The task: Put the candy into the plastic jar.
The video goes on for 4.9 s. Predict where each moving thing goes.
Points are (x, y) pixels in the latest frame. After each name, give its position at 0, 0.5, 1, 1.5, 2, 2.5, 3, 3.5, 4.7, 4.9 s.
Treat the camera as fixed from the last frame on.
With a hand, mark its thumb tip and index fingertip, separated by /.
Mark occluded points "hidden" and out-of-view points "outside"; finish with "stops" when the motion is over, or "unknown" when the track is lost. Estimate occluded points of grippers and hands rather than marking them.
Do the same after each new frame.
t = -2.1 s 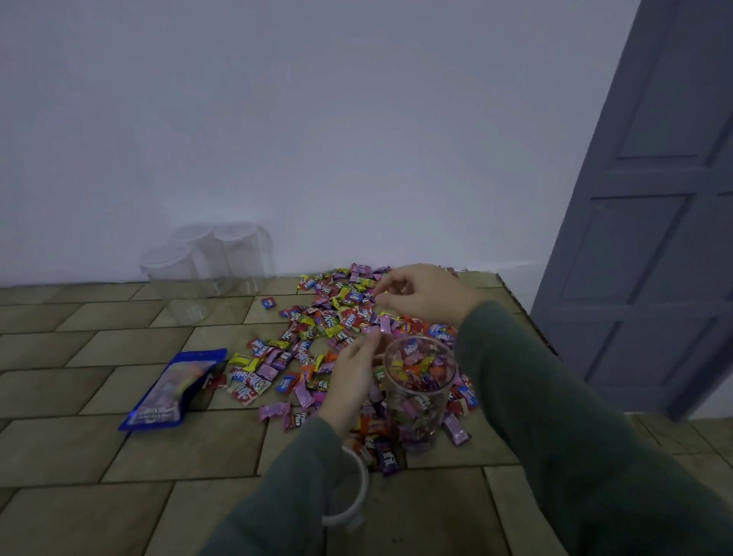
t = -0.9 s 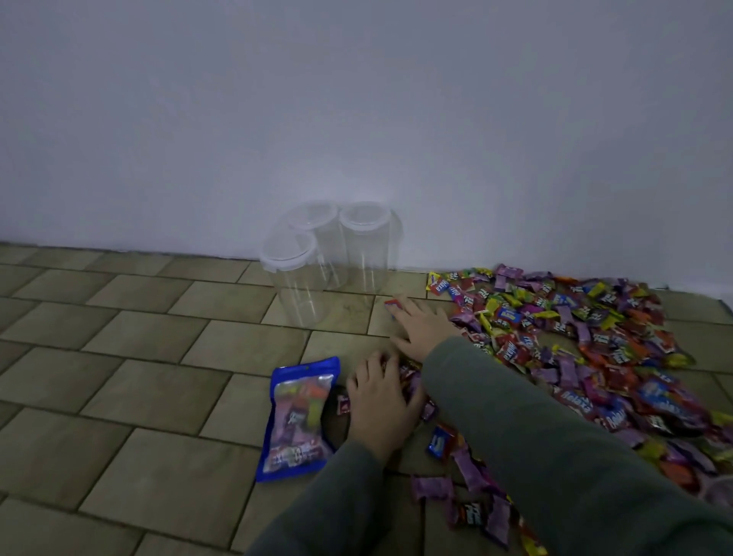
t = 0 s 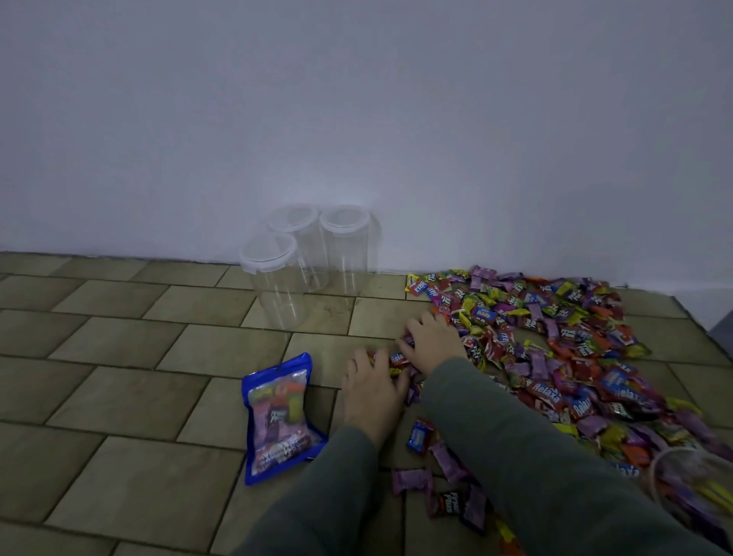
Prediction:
handful of wrapped candies: (392, 369) (394, 364) (406, 359) (438, 348) (574, 362) outside outside outside hidden hidden
handful of wrapped candies: (421, 335) (431, 338) (443, 327) (462, 288) (595, 283) outside outside outside outside outside
left hand: (404, 365)/(386, 353) (402, 356)/(390, 354) (414, 349)/(407, 347) (439, 319)/(440, 322) (537, 304)/(531, 302) outside/(720, 390) outside outside (618, 427)/(694, 460) (629, 429)/(698, 459)
right hand: (399, 336)/(410, 332) (423, 340)/(421, 338) (436, 330)/(435, 327) (455, 270)/(461, 290) (591, 224)/(630, 280) outside outside outside outside/(710, 430) outside/(731, 465)

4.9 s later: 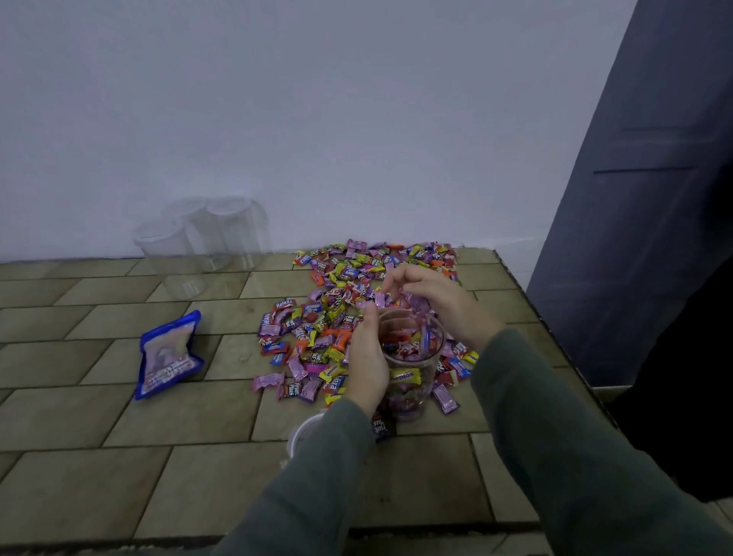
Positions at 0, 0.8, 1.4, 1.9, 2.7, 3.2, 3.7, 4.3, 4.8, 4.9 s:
handful of wrapped candies: hidden hidden (393, 241) (413, 245) (399, 252) (385, 243) (375, 251) (365, 244) (380, 278) (381, 282)
handful of wrapped candies: hidden hidden (427, 244) (439, 245) (422, 253) (406, 247) (404, 253) (415, 231) (432, 264) (435, 266)
left hand: (368, 299)/(410, 313) (361, 292)/(399, 309) (389, 269)/(388, 266) (422, 252)/(418, 238) (403, 257)/(404, 247) (393, 247)/(393, 242) (386, 255)/(383, 249) (386, 234)/(378, 227) (403, 265)/(397, 256) (403, 266)/(401, 261)
right hand: (404, 289)/(385, 293) (421, 288)/(414, 285) (425, 264)/(420, 264) (432, 250)/(440, 242) (411, 250)/(418, 257) (395, 243)/(394, 247) (391, 252)/(393, 261) (417, 208)/(406, 231) (442, 240)/(419, 266) (445, 242)/(421, 261)

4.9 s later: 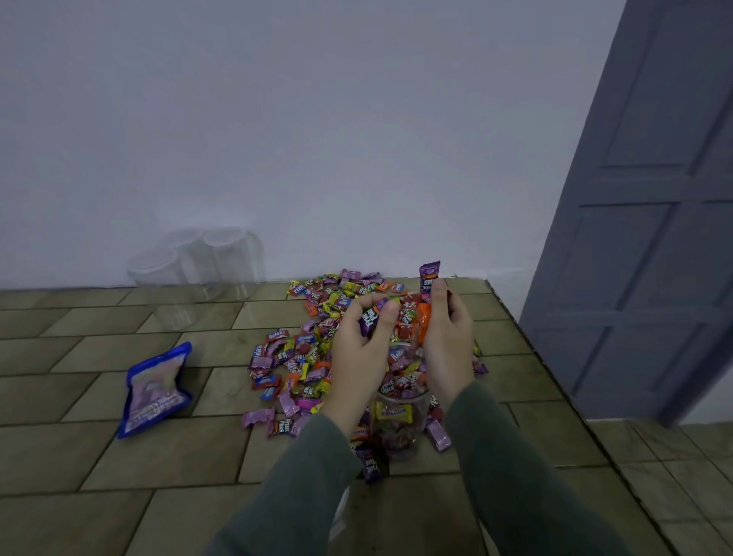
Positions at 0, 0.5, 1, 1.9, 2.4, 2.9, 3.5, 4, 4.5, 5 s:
handful of wrapped candies: (426, 302) (428, 303) (428, 306) (418, 312) (422, 335) (406, 345) (402, 343) hidden hidden hidden
left hand: (394, 302)/(392, 297) (384, 302)/(397, 316) (371, 310)/(394, 326) (366, 351)/(394, 355) (368, 349)/(398, 359) stops
right hand: (435, 278)/(413, 296) (438, 278)/(415, 291) (437, 281)/(416, 296) (414, 290)/(405, 305) (391, 333)/(385, 328) (386, 312)/(398, 345) (398, 342)/(377, 336) (413, 341)/(401, 330) (391, 380)/(381, 374) (388, 379)/(376, 379)

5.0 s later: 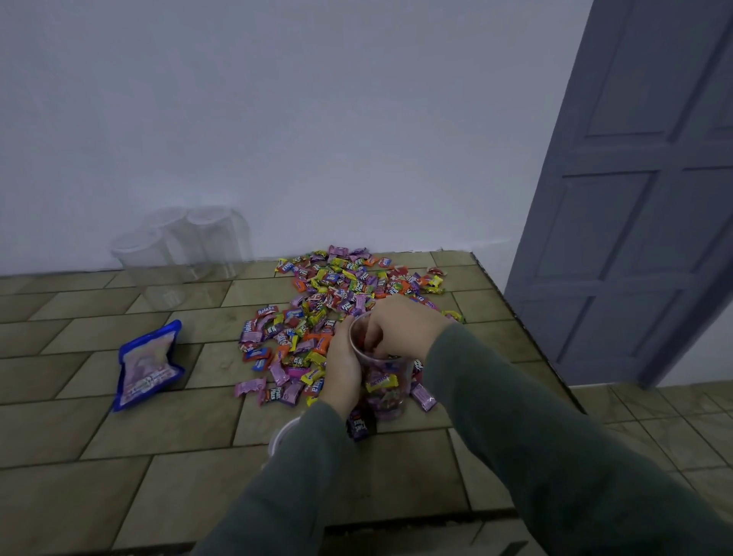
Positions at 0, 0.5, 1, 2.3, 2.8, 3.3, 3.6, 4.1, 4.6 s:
handful of wrapped candies: hidden hidden hidden (425, 342) (427, 327) (413, 261) (349, 268) (356, 282) hidden
handful of wrapped candies: hidden hidden (449, 349) (441, 335) (443, 318) (441, 261) (418, 245) (420, 267) (419, 268)
left hand: (354, 316)/(384, 322) (402, 265)/(419, 260) (532, 452)/(499, 370) (446, 398)/(444, 375) (446, 336)/(437, 304) (413, 265)/(410, 238) (357, 266)/(356, 248) (366, 281)/(367, 266) (367, 277)/(380, 277)
right hand: (373, 343)/(362, 344) (460, 321)/(453, 317) (492, 357)/(484, 350) (440, 345)/(435, 311) (431, 322)/(428, 317) (422, 254)/(416, 268) (405, 229)/(394, 241) (412, 249)/(401, 263) (413, 250)/(401, 264)

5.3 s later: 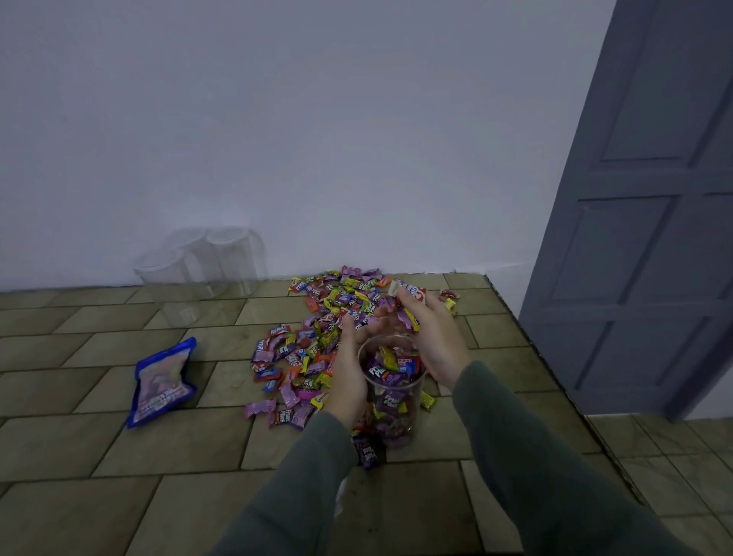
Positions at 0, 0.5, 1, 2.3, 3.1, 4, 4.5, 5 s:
handful of wrapped candies: (405, 303) (404, 315) (411, 340) hidden hidden hidden hidden hidden
handful of wrapped candies: hidden hidden hidden hidden (307, 275) (315, 278) (326, 278) (330, 270)
left hand: (350, 314)/(395, 325) (356, 317)/(395, 333) (358, 318)/(396, 336) (363, 325)/(395, 339) (344, 299)/(347, 301) (319, 277)/(315, 274) (323, 283)/(326, 282) (328, 277)/(336, 270)
right hand: (398, 278)/(404, 286) (389, 308)/(381, 308) (393, 345)/(386, 321) (391, 366)/(374, 349) (384, 294)/(389, 296) (332, 277)/(326, 269) (346, 281)/(340, 280) (357, 272)/(349, 270)

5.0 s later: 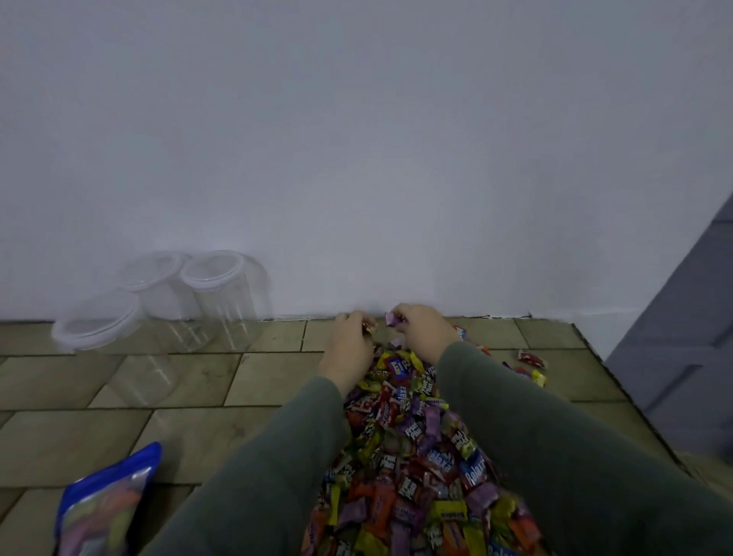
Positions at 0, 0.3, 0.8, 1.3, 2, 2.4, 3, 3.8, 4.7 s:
handful of wrapped candies: (366, 328) (375, 340) (440, 441) outside outside hidden hidden hidden hidden
handful of wrapped candies: (396, 321) (438, 318) (573, 409) outside outside outside outside outside outside
left hand: (363, 334)/(373, 323) (385, 334)/(392, 327) (451, 412)/(457, 406) outside outside outside/(532, 546) (479, 550)/(509, 527) (483, 539)/outside outside
right hand: (404, 328)/(392, 323) (439, 314)/(429, 310) (562, 378)/(533, 376) (663, 526)/(622, 485) (663, 524)/(636, 496) (611, 544)/(579, 497) outside outside/(552, 536) outside

